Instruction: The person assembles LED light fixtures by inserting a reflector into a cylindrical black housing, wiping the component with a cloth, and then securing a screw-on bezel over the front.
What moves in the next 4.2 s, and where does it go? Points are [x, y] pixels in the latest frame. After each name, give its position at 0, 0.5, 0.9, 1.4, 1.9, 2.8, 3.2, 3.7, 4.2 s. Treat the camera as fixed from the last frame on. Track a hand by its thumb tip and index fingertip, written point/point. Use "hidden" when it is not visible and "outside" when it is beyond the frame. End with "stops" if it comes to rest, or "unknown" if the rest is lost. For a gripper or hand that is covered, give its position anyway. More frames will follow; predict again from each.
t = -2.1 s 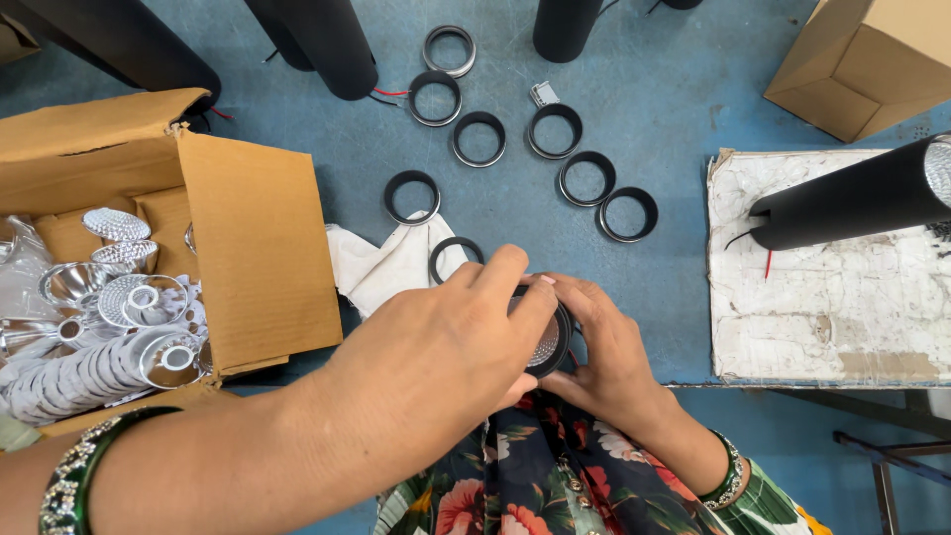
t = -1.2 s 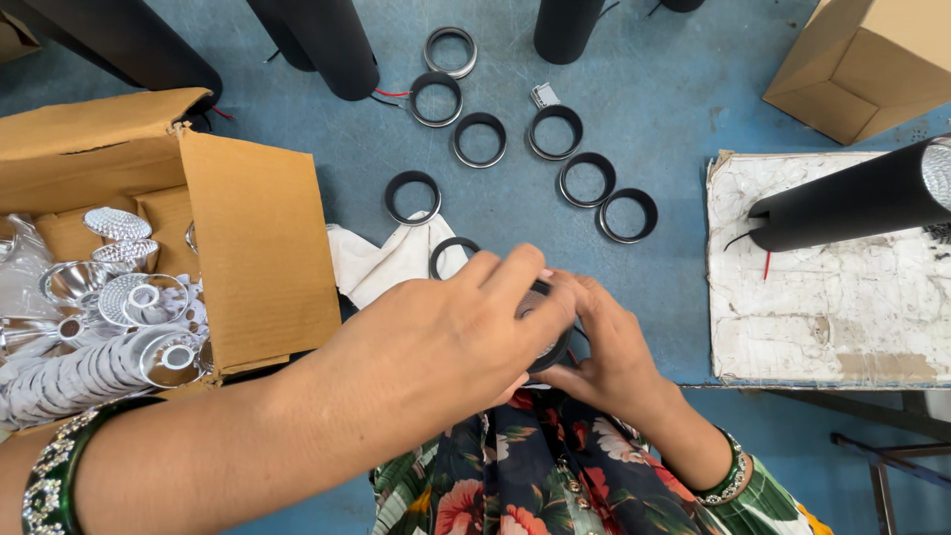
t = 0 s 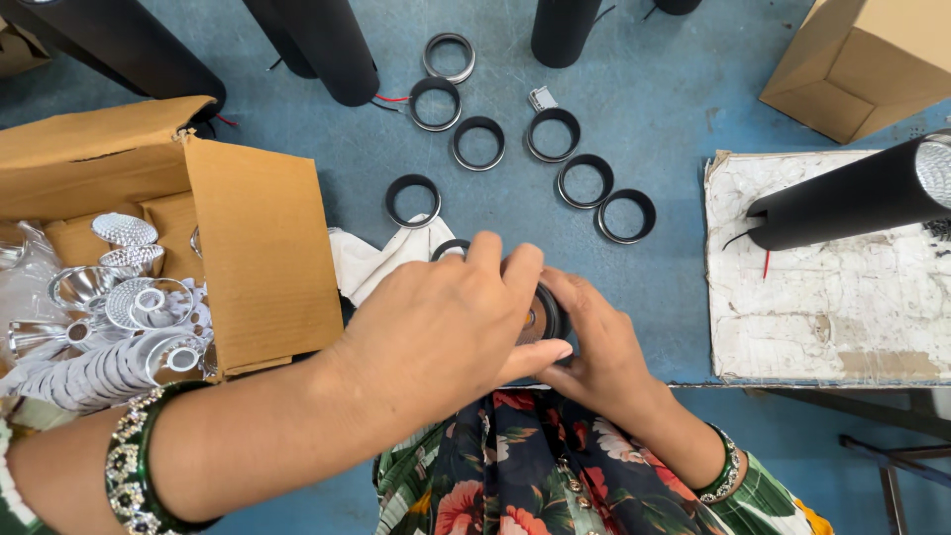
black cylindrical light housing with reflector: [536, 322] [554, 338] [542, 326] [536, 325] [554, 332] [548, 319] [604, 332] [603, 292] [632, 249]
black bezel ring: [525, 315] [530, 315] [535, 316] [526, 315] [532, 325] [546, 303] [585, 321] [575, 273] [512, 221]
left hand: [554, 355]/[503, 285] [517, 382]/[562, 354] [497, 356]/[545, 285] [529, 384]/[512, 291] [518, 382]/[531, 333] [463, 341]/[559, 308] [571, 364]/[613, 285] [585, 273]/[575, 234] [478, 192]/[542, 207]
right hand: [524, 356]/[542, 270] [521, 365]/[544, 278] [521, 367]/[547, 275] [525, 367]/[544, 269] [539, 362]/[532, 280] [526, 366]/[563, 259] [599, 376]/[602, 279] [588, 335]/[606, 233] [618, 292]/[648, 199]

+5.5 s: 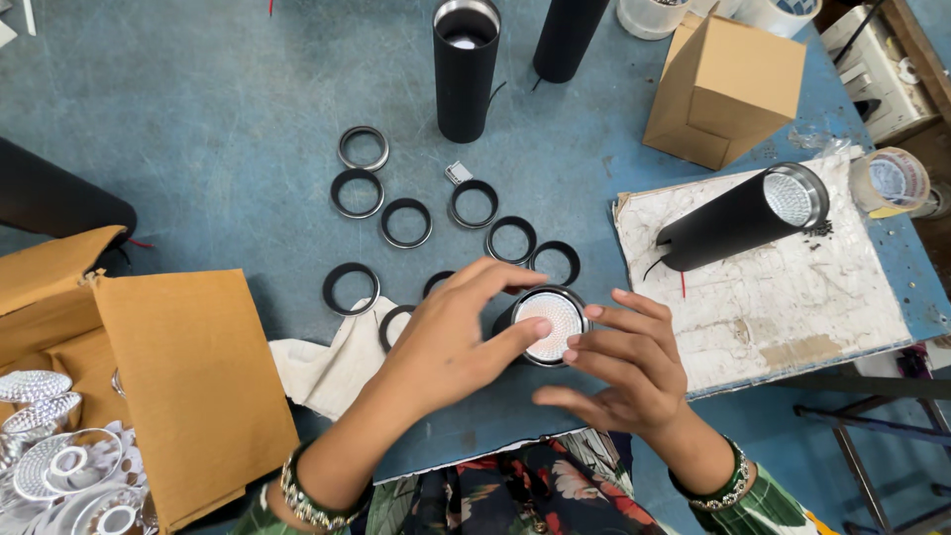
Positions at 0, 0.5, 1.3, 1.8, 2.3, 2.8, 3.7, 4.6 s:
black bezel ring: [403, 330] [403, 330] [403, 330] [403, 330] [412, 333] [410, 333] [555, 328] [547, 326]
left hand: [542, 329]/[534, 282] [560, 314]/[544, 304] [561, 309]/[543, 296] [465, 354]/[444, 299] [430, 369]/[419, 311] [421, 365]/[421, 309] [563, 384]/[573, 317] [577, 376]/[540, 312]
right hand: [533, 394]/[573, 356] [530, 390]/[564, 365] [528, 388]/[567, 359] [535, 391]/[596, 341] [529, 383]/[564, 341] [535, 389]/[601, 307] [528, 368]/[546, 294] [522, 362]/[546, 293]

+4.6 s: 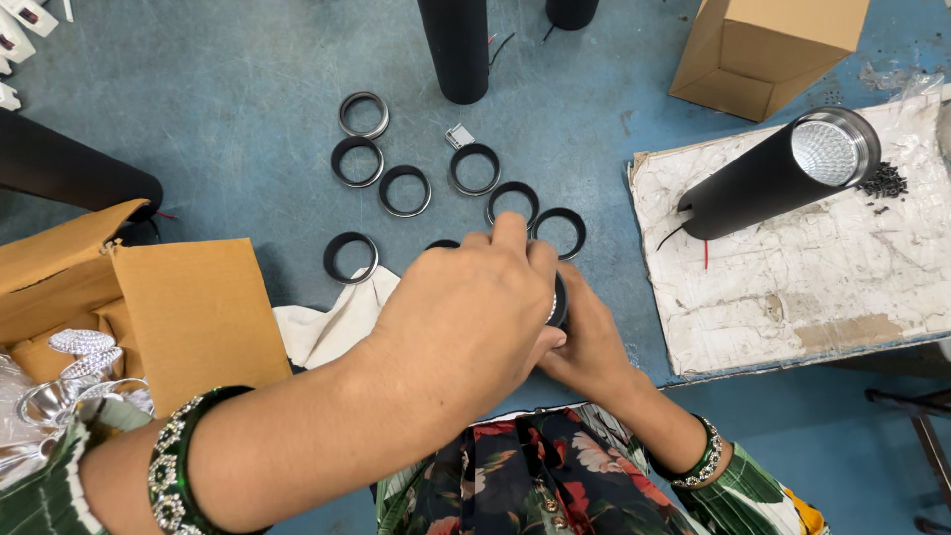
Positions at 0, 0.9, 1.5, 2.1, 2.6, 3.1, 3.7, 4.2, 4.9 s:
left hand: [549, 347]/[510, 280] [501, 324]/[525, 270] [515, 323]/[545, 263] [531, 336]/[547, 265] [549, 339]/[512, 261] [517, 337]/[532, 265] [528, 334]/[525, 255] [531, 336]/[531, 266] [519, 344]/[554, 254]
right hand: [518, 332]/[541, 262] [528, 341]/[550, 299] [530, 342]/[543, 288] [530, 342]/[540, 289] [535, 332]/[538, 283] [530, 338]/[540, 284] [541, 333]/[537, 282] [537, 332]/[533, 280] [539, 340]/[547, 286]

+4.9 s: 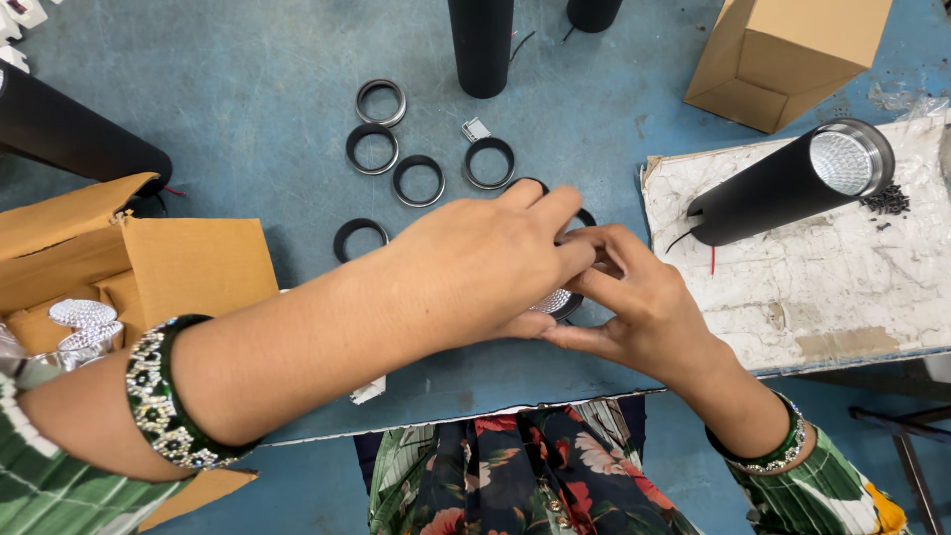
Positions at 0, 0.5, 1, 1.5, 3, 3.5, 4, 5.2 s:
black bezel ring: [545, 278] [547, 279] [547, 275] hidden [558, 295] [554, 294] [560, 299] [566, 305]
left hand: [536, 332]/[575, 244] [547, 332]/[591, 237] [532, 316]/[569, 272] [553, 323]/[548, 252] [568, 307]/[566, 248] [565, 299]/[557, 257] [571, 304]/[554, 247] [532, 313]/[517, 228]
right hand: [552, 331]/[564, 278] [551, 333]/[560, 281] [544, 333]/[555, 277] [551, 329]/[558, 276] [544, 346]/[599, 261] [549, 347]/[585, 259] [535, 339]/[570, 254] [525, 355]/[603, 271]

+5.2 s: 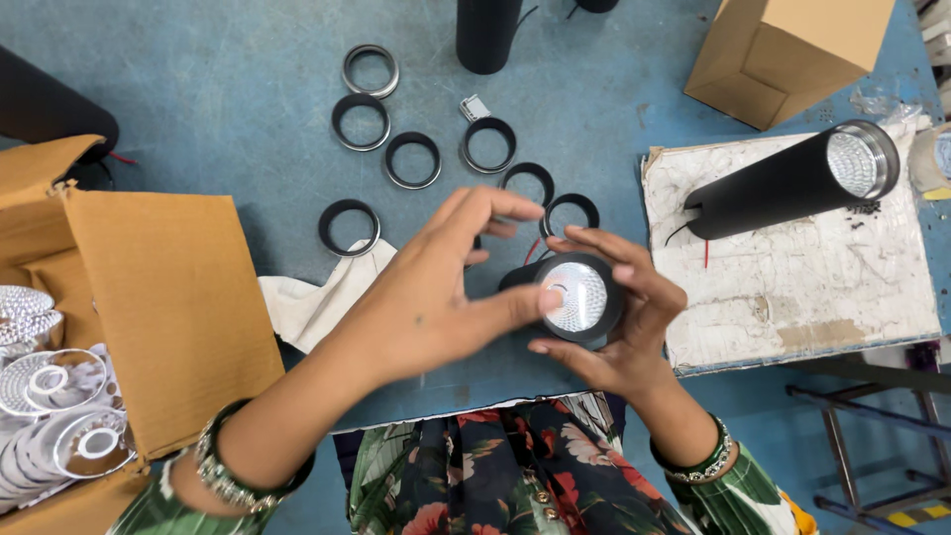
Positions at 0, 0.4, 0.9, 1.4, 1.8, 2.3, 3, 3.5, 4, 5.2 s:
black cylindrical light housing with reflector: [563, 297] [567, 296] [571, 302] [577, 301] [582, 299] [578, 304] [580, 302] [585, 300] [589, 299] [586, 306]
left hand: [549, 309]/[528, 217] [567, 351]/[585, 247] [600, 348]/[578, 250] [590, 345]/[560, 258] [565, 322]/[585, 272] [563, 354]/[580, 248] [585, 346]/[567, 246] [598, 346]/[555, 257] [585, 346]/[552, 257] [559, 318]/[592, 246]
right hand: [528, 349]/[620, 266] [552, 336]/[566, 285] [551, 321]/[573, 288] [549, 322]/[581, 277] [549, 328]/[580, 276] [556, 337]/[570, 271] [554, 337]/[570, 261] [555, 324]/[570, 262] [561, 310]/[571, 259] [554, 334]/[566, 272]

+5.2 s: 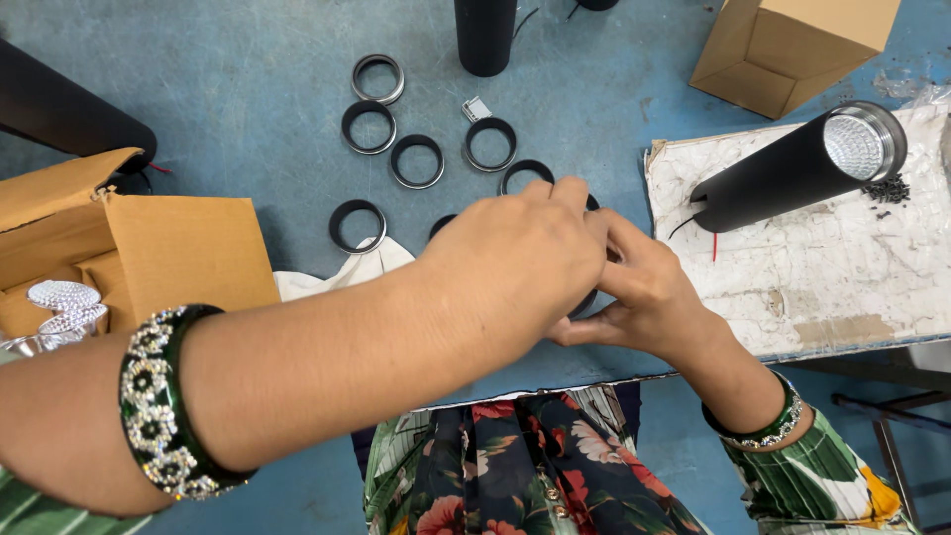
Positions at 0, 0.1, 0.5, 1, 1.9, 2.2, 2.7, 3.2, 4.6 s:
black cylindrical light housing with reflector: [578, 297] [576, 299] [563, 294] [574, 296] [570, 298] [558, 296] [561, 285] [574, 294] [533, 296]
black bezel ring: [562, 279] [561, 279] [558, 280] [557, 279] [552, 279] [548, 283] [548, 276] [558, 284] [526, 287]
left hand: [546, 307]/[575, 235] [543, 317]/[570, 240] [517, 315]/[586, 254] [568, 338]/[556, 243] [539, 313]/[558, 241] [529, 330]/[568, 247] [563, 328]/[540, 236] [554, 338]/[555, 249] [546, 342]/[544, 264]
right hand: [549, 325]/[556, 264] [549, 330]/[555, 262] [544, 330]/[558, 258] [543, 322]/[560, 254] [538, 327]/[559, 265] [540, 325]/[547, 264] [540, 321]/[564, 266] [550, 346]/[575, 256] [515, 335]/[517, 267]

